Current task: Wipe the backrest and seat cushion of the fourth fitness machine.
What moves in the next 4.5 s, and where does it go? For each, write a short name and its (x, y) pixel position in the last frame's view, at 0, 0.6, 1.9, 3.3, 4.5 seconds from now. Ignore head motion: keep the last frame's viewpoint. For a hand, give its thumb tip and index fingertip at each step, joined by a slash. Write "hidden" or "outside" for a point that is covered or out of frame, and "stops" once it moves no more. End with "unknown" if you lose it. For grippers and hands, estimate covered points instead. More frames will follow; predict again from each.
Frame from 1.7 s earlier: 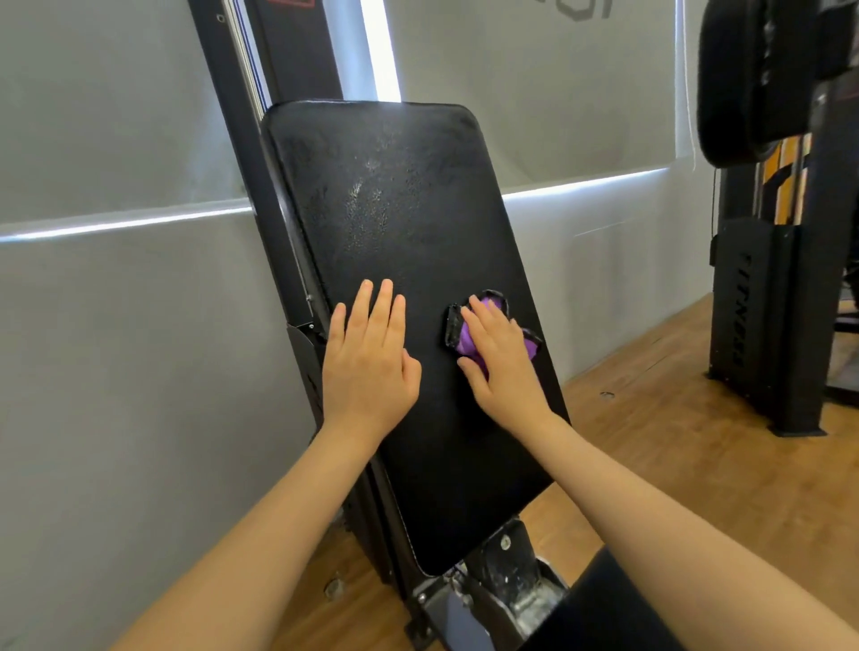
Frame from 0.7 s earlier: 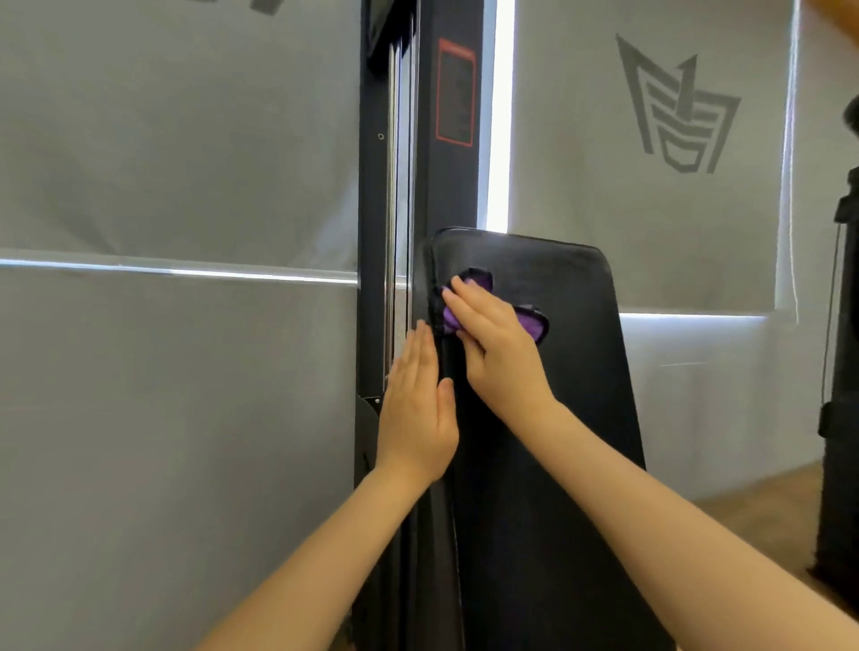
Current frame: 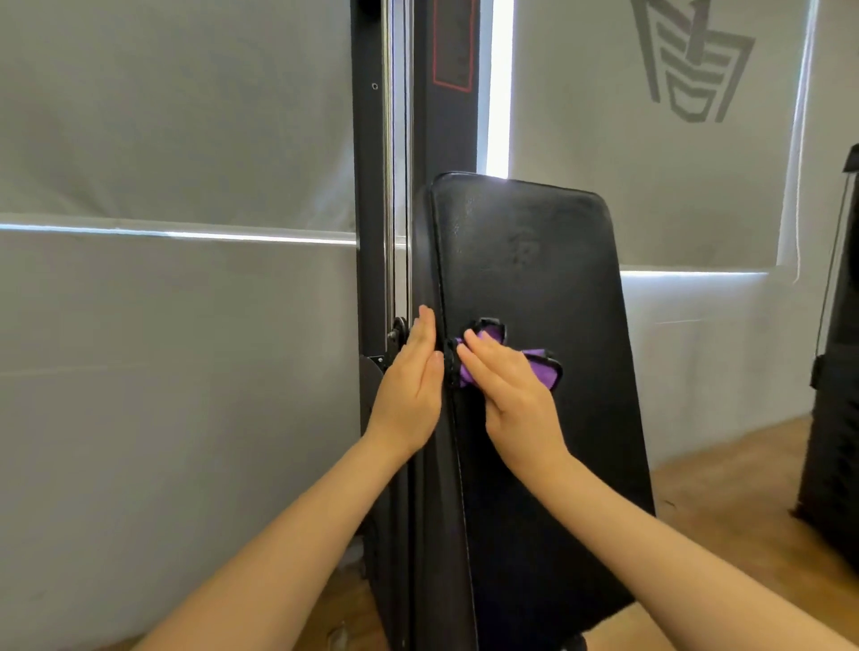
purple cloth with black trim: (501, 360) (529, 577) (520, 412) (537, 514) (551, 358)
left hand: (434, 351)/(424, 306) (466, 415)/(427, 369) (455, 356)/(432, 294) (474, 419)/(449, 363) (478, 323)/(452, 257)
right hand: (481, 377)/(464, 336) (529, 635)/(478, 577) (537, 449)/(509, 398) (515, 553)/(490, 494) (554, 386)/(547, 329)

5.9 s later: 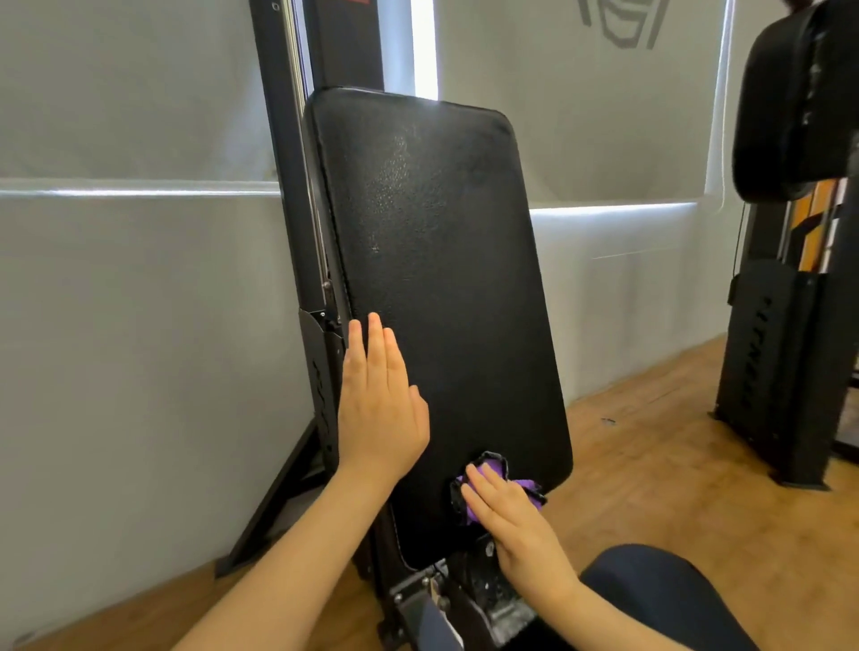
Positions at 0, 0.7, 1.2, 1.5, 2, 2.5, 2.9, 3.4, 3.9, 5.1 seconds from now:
purple cloth with black trim: (494, 489) (524, 490) (438, 210) (421, 115) (464, 290) (509, 439) (524, 483) (536, 476) (488, 243) (520, 422)
left hand: (405, 397)/(378, 335) (405, 400)/(378, 337) (390, 236)/(363, 165) (389, 239)/(360, 185) (395, 259)/(367, 199) (445, 417)/(436, 348) (441, 414)/(431, 349) (438, 417)/(430, 352) (412, 273)/(390, 218) (416, 262)/(393, 216)
right hand: (493, 524)/(460, 470) (553, 549)/(482, 486) (465, 243)/(426, 194) (410, 128)/(397, 95) (447, 314)/(447, 267) (498, 466)/(477, 428) (526, 512)/(490, 487) (561, 526)/(507, 492) (503, 258)/(479, 236) (511, 445)/(494, 408)

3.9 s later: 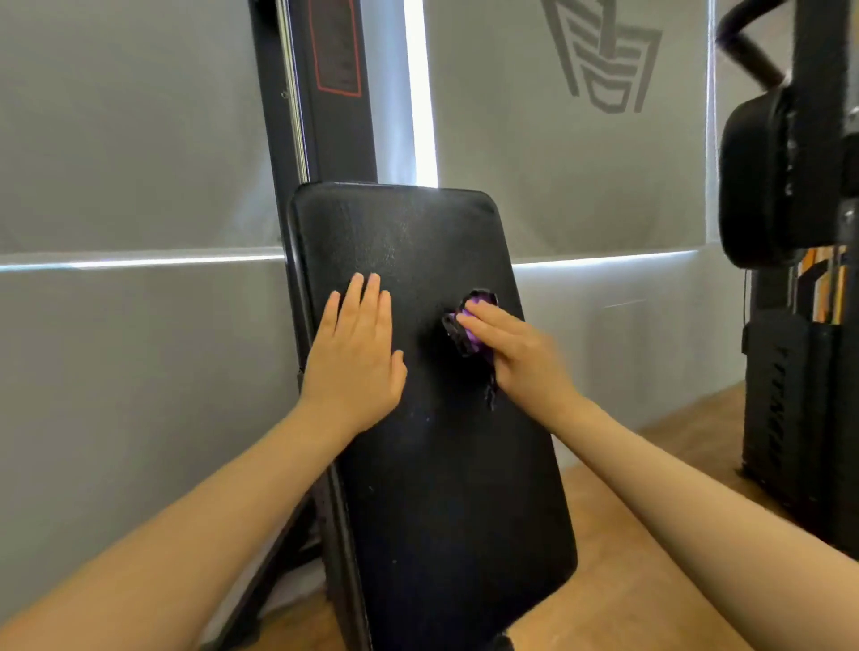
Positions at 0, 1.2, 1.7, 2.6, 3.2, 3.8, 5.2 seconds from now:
purple cloth with black trim: (472, 326) (515, 515) (533, 575) (464, 228) (516, 433) (559, 568) (535, 411)
left hand: (394, 358)/(373, 303) (398, 348)/(377, 300) (465, 515)/(483, 457) (393, 329)/(376, 265) (398, 329)/(377, 274) (469, 504)/(471, 430) (436, 333)/(419, 275)
right hand: (487, 342)/(463, 319) (507, 542)/(486, 498) (560, 637)/(503, 579) (476, 236)/(459, 208) (505, 454)/(495, 417) (565, 613)/(531, 546) (527, 436)/(524, 395)

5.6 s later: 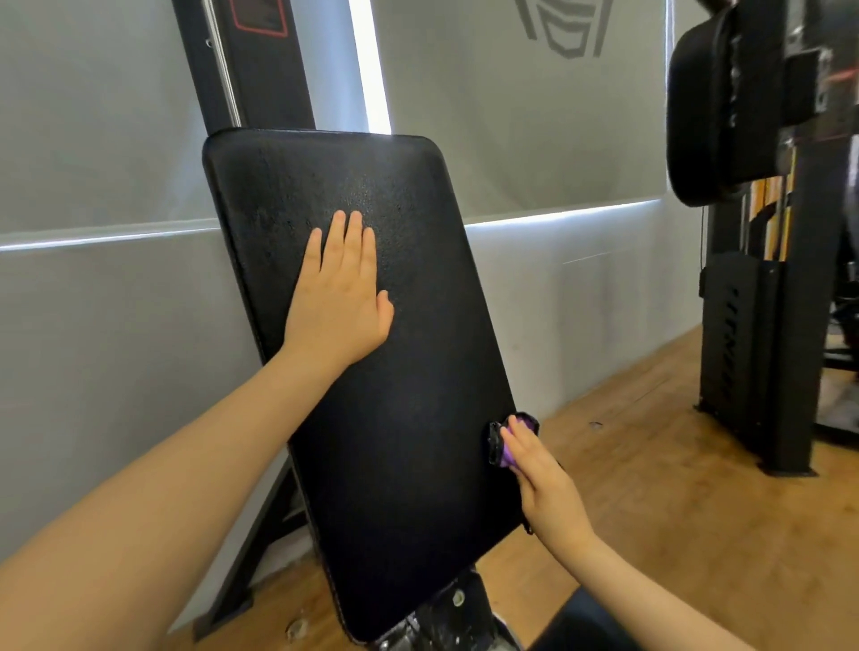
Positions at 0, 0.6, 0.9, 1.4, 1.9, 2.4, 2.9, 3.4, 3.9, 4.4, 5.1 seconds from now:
purple cloth with black trim: (511, 443) (465, 360) (448, 332) (453, 315) (414, 259) (403, 341) (421, 339) (439, 179) (401, 121) (421, 123) (454, 167)
left hand: (382, 287)/(360, 223) (383, 284)/(361, 220) (332, 344)/(328, 291) (333, 340)/(328, 294) (320, 330)/(279, 278) (325, 330)/(286, 283) (327, 337)/(284, 284) (368, 158)/(355, 112) (357, 160)/(362, 131) (363, 145)/(365, 115) (362, 141)/(357, 149)
right hand: (518, 471)/(505, 425) (455, 380)/(450, 336) (442, 342)/(441, 305) (445, 328)/(446, 287) (414, 268)/(405, 226) (408, 364)/(371, 322) (407, 368)/(392, 320) (437, 192)/(437, 152) (373, 112)/(361, 126) (421, 124)/(407, 115) (456, 163)/(439, 163)

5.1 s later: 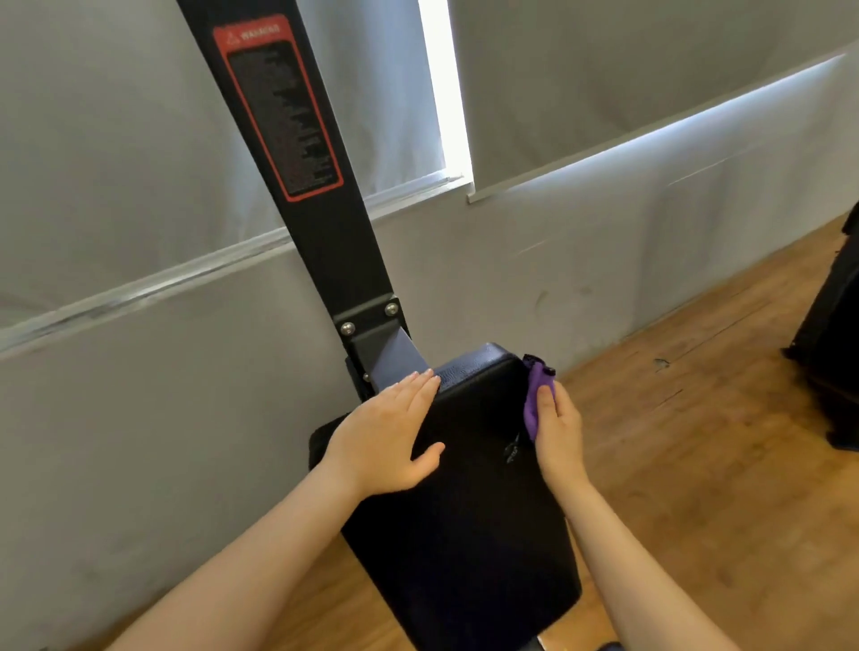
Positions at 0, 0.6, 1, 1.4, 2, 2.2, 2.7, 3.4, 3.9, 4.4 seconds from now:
purple cloth with black trim: (537, 395) (542, 422) (537, 418) (548, 451) (545, 451) (521, 381) (531, 401) (534, 420) (554, 482) (566, 522)
left hand: (445, 444)/(435, 382) (493, 401)/(492, 346) (496, 417)/(486, 357) (494, 418)/(488, 351) (496, 418)/(483, 355) (503, 414)/(485, 355) (505, 415)/(483, 357) (500, 416)/(484, 352) (501, 415)/(481, 356) (494, 422)/(503, 357)
right hand: (539, 383)/(520, 385) (525, 421)/(530, 387) (525, 403)/(519, 376) (546, 428)/(535, 414) (545, 428)/(532, 416) (526, 364)/(510, 347) (530, 383)/(515, 365) (534, 403)/(518, 385) (548, 463)/(541, 439) (559, 510)/(553, 486)

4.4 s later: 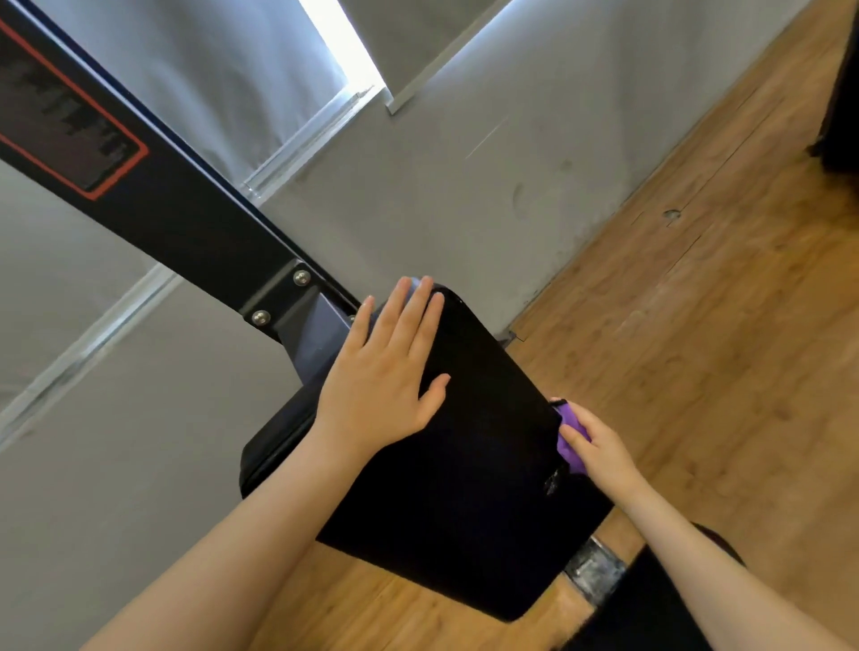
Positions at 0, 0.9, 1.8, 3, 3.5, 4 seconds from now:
purple cloth with black trim: (570, 436) (597, 463) (582, 449) (617, 521) (619, 502) (606, 527)
left hand: (440, 367)/(425, 288) (516, 369)/(483, 301) (557, 451)/(553, 388) (555, 505)/(546, 447) (540, 514)/(518, 467) (522, 562)/(500, 527)
right hand: (560, 426)/(548, 402) (580, 450)/(569, 426) (571, 430)/(555, 414) (614, 502)/(607, 501) (622, 487)/(610, 498) (612, 513)/(598, 526)

